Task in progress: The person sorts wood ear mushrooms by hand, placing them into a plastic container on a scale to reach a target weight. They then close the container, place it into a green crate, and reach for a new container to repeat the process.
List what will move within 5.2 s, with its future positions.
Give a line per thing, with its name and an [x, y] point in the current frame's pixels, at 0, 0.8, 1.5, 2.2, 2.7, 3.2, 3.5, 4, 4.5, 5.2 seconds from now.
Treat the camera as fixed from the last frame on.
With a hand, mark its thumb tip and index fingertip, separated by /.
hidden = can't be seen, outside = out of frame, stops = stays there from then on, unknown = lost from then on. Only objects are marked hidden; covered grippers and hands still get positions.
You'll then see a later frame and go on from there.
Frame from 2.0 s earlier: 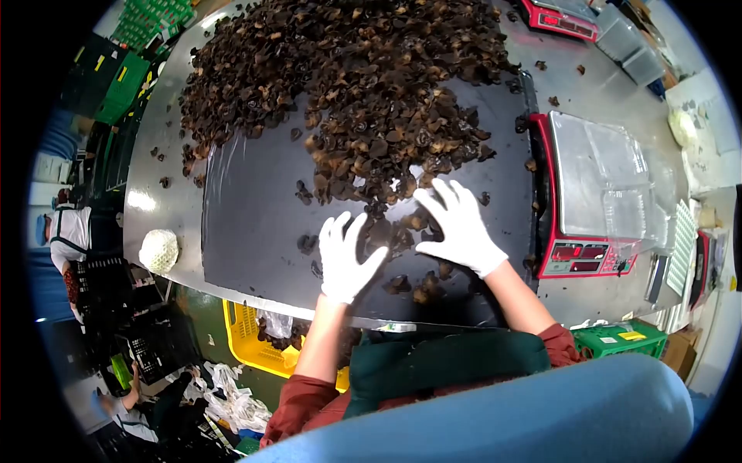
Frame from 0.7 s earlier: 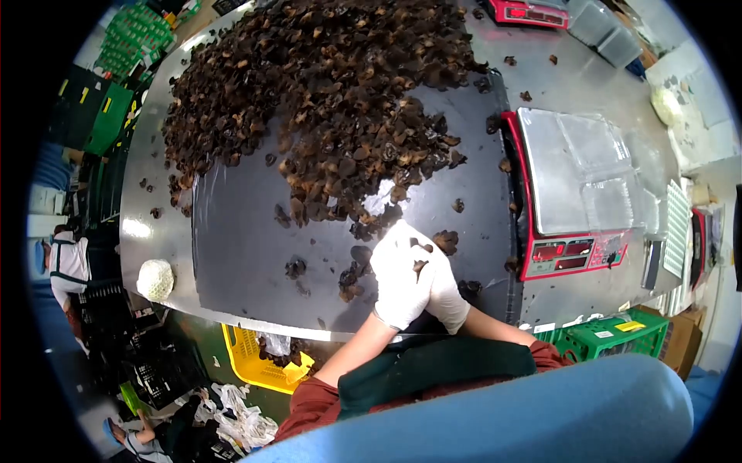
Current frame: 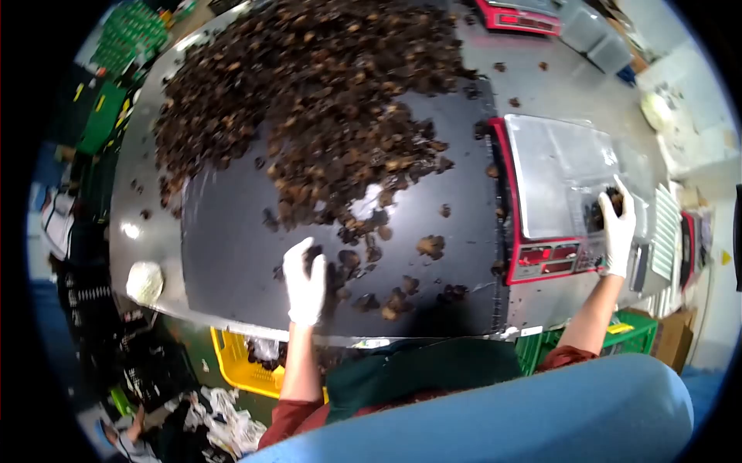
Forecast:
handful of wood ear mushrooms: hidden hidden hidden [395, 302] [371, 297] [412, 290] [417, 277] [410, 284] [609, 237] [615, 220]
handful of wood ear mushrooms: hidden hidden hidden hidden [335, 298] [354, 310] [388, 311] [349, 310] [474, 234] [614, 210]
left hand: [322, 260]/[309, 241] [283, 260]/[279, 241] [340, 278]/[331, 268] [290, 277]/[281, 272] [339, 305]/[333, 287] [364, 313]/[358, 291] [391, 320]/[387, 304] [353, 316]/[347, 301] [485, 239]/[483, 226] [610, 227]/[619, 197]
right hand: [605, 196]/[617, 180] [365, 243]/[356, 227] [371, 247]/[376, 229] [360, 261]/[363, 255] [368, 303]/[366, 289] [420, 291]/[409, 270] [421, 281]/[419, 273] [408, 292]/[403, 286] [600, 236]/[605, 224] [635, 218]/[635, 208]

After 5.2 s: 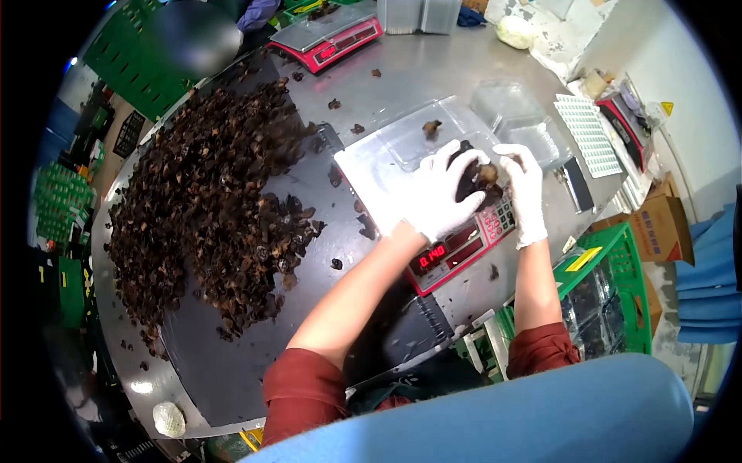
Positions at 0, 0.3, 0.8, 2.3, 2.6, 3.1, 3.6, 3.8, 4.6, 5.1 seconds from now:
small clump of wood ear mushrooms: [373, 326] [373, 326] [373, 326] [352, 322] [382, 291] [476, 179] hidden hidden hidden hidden
left hand: [471, 193]/[464, 158] [355, 240]/[350, 215] [360, 321]/[356, 313] [353, 331]/[335, 299] [343, 323]/[342, 311] [331, 330]/[325, 319] [297, 358]/[273, 342] [290, 365]/[266, 354] [307, 344]/[304, 331] [288, 338]/[282, 335]
right hand: [502, 162]/[497, 153] [520, 213]/[519, 206] [381, 305]/[368, 293] [352, 326]/[344, 315] [378, 295]/[375, 283] [488, 177]/[490, 152] [342, 328]/[331, 313] [322, 307]/[319, 276] [296, 273]/[285, 257] [358, 297]/[357, 295]

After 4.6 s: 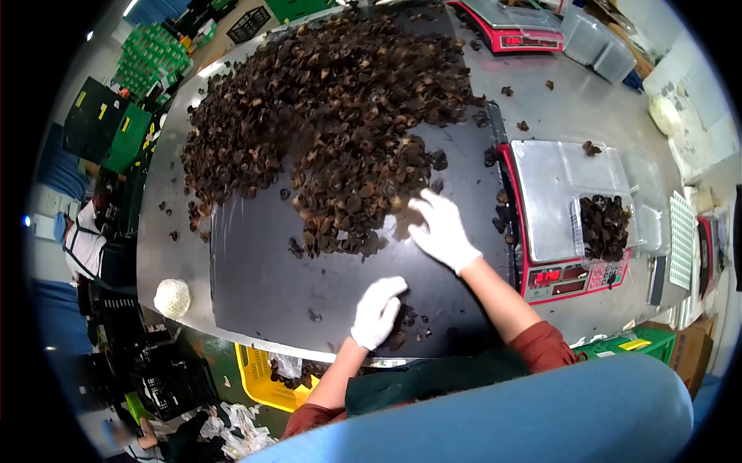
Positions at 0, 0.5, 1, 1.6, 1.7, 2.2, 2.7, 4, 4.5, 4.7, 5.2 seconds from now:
handful of wood ear mushrooms: hidden hidden hidden hidden hidden [439, 239] [412, 255] [415, 253] [417, 256] stops
left hand: [397, 301]/[403, 287] [372, 285]/[369, 279] [404, 276]/[402, 257] [435, 273]/[441, 266] [429, 279]/[433, 273] [372, 249]/[373, 247] [384, 262]/[382, 254] [348, 255]/[341, 243] [356, 281]/[354, 278] [349, 279]/[351, 277] [335, 284]/[340, 265]
right hand: [418, 227]/[417, 206] [469, 280]/[470, 277] [438, 294]/[443, 266] [432, 220]/[430, 195] [422, 225]/[417, 208] [438, 241]/[429, 237] [406, 253]/[414, 250] [406, 238]/[409, 238] [364, 252]/[367, 243] [365, 248]/[370, 244] [410, 262]/[411, 262]

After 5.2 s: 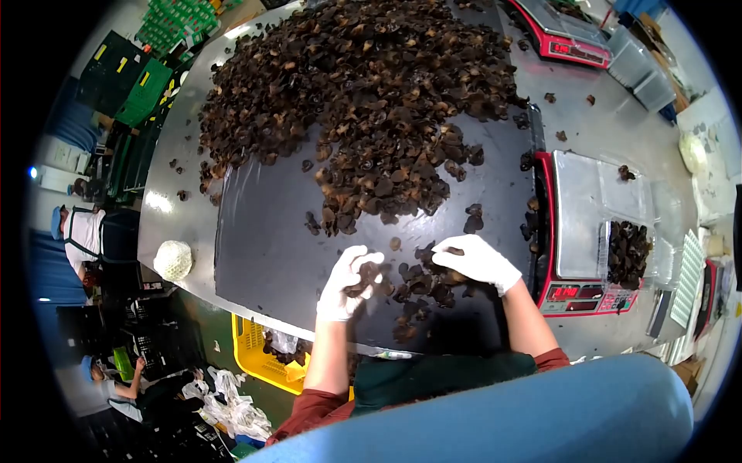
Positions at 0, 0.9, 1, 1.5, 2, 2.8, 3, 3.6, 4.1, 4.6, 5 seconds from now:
handful of wood ear mushrooms: [446, 257] [475, 243] [476, 244] [466, 271] [455, 289] [450, 290] [432, 299] [609, 277] [659, 275] [634, 260] hidden
left hand: [355, 271]/[362, 251] [348, 222]/[340, 212] [349, 225]/[341, 218] [351, 236]/[342, 238] [363, 233]/[372, 230] [398, 266]/[383, 241] [417, 278]/[414, 255] [460, 258]/[466, 235] [507, 254]/[510, 235] [593, 261]/[597, 235] [582, 253]/[592, 213]
right hand: [437, 258]/[437, 257] [477, 250]/[469, 224] [477, 253]/[468, 230] [458, 272]/[452, 255] [456, 278]/[445, 265] [459, 281]/[439, 269] [452, 288]/[428, 281] [599, 285]/[608, 266] [651, 277]/[665, 254] [654, 269]/[658, 258] [635, 270]/[647, 250]

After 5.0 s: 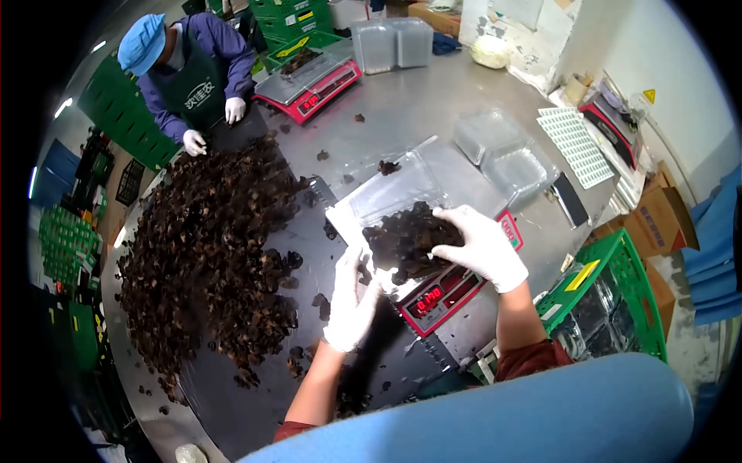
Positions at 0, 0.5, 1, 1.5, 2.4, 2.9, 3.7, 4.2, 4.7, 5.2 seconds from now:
clear plastic clamshell container: [400, 214] [398, 219] [398, 219] [400, 215] [407, 240] [411, 272] [475, 305] [453, 295] [431, 263] [431, 224]
left hand: [377, 281]/[360, 246] [352, 302]/[337, 273] [329, 362]/[321, 355] [335, 378]/[314, 360] [365, 286]/[376, 281] [383, 321]/[371, 314] [431, 353]/[422, 334] [413, 337]/[402, 315] [411, 301]/[386, 292] [372, 231]/[356, 241]
right hand: [443, 243]/[444, 214] [443, 245]/[440, 233] [384, 191]/[381, 182] [395, 175]/[394, 170] [464, 229]/[452, 214] [470, 286]/[472, 278] [522, 327]/[521, 314] [510, 318]/[500, 302] [481, 270]/[482, 275] [482, 250]/[487, 258]

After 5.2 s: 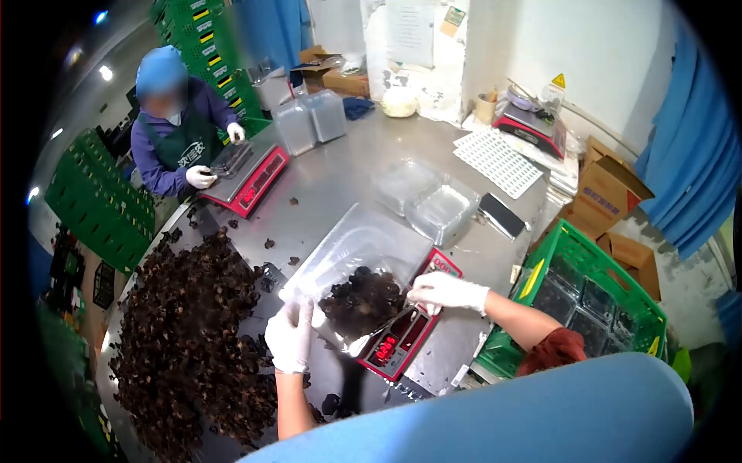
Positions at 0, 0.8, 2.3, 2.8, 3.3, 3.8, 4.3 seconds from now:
clear plastic clamshell container: [357, 284] [344, 298] [312, 265] [316, 256] [313, 268] [197, 373] [219, 423]
clear plastic clamshell container: [427, 200] [419, 195] [343, 281] [343, 281] [343, 281] [332, 278] [329, 282]
left hand: [309, 302]/[302, 312] [297, 319]/[298, 319] [302, 302]/[280, 284] [315, 304]/[287, 290] [280, 296]/[255, 289] [231, 397]/[213, 391] [236, 455]/[218, 450]
right hand: [413, 292]/[422, 297] [437, 223]/[440, 221] [352, 261]/[359, 234] [362, 255]/[369, 232] [364, 253]/[364, 234] [373, 257]/[370, 253] [347, 249]/[352, 246]

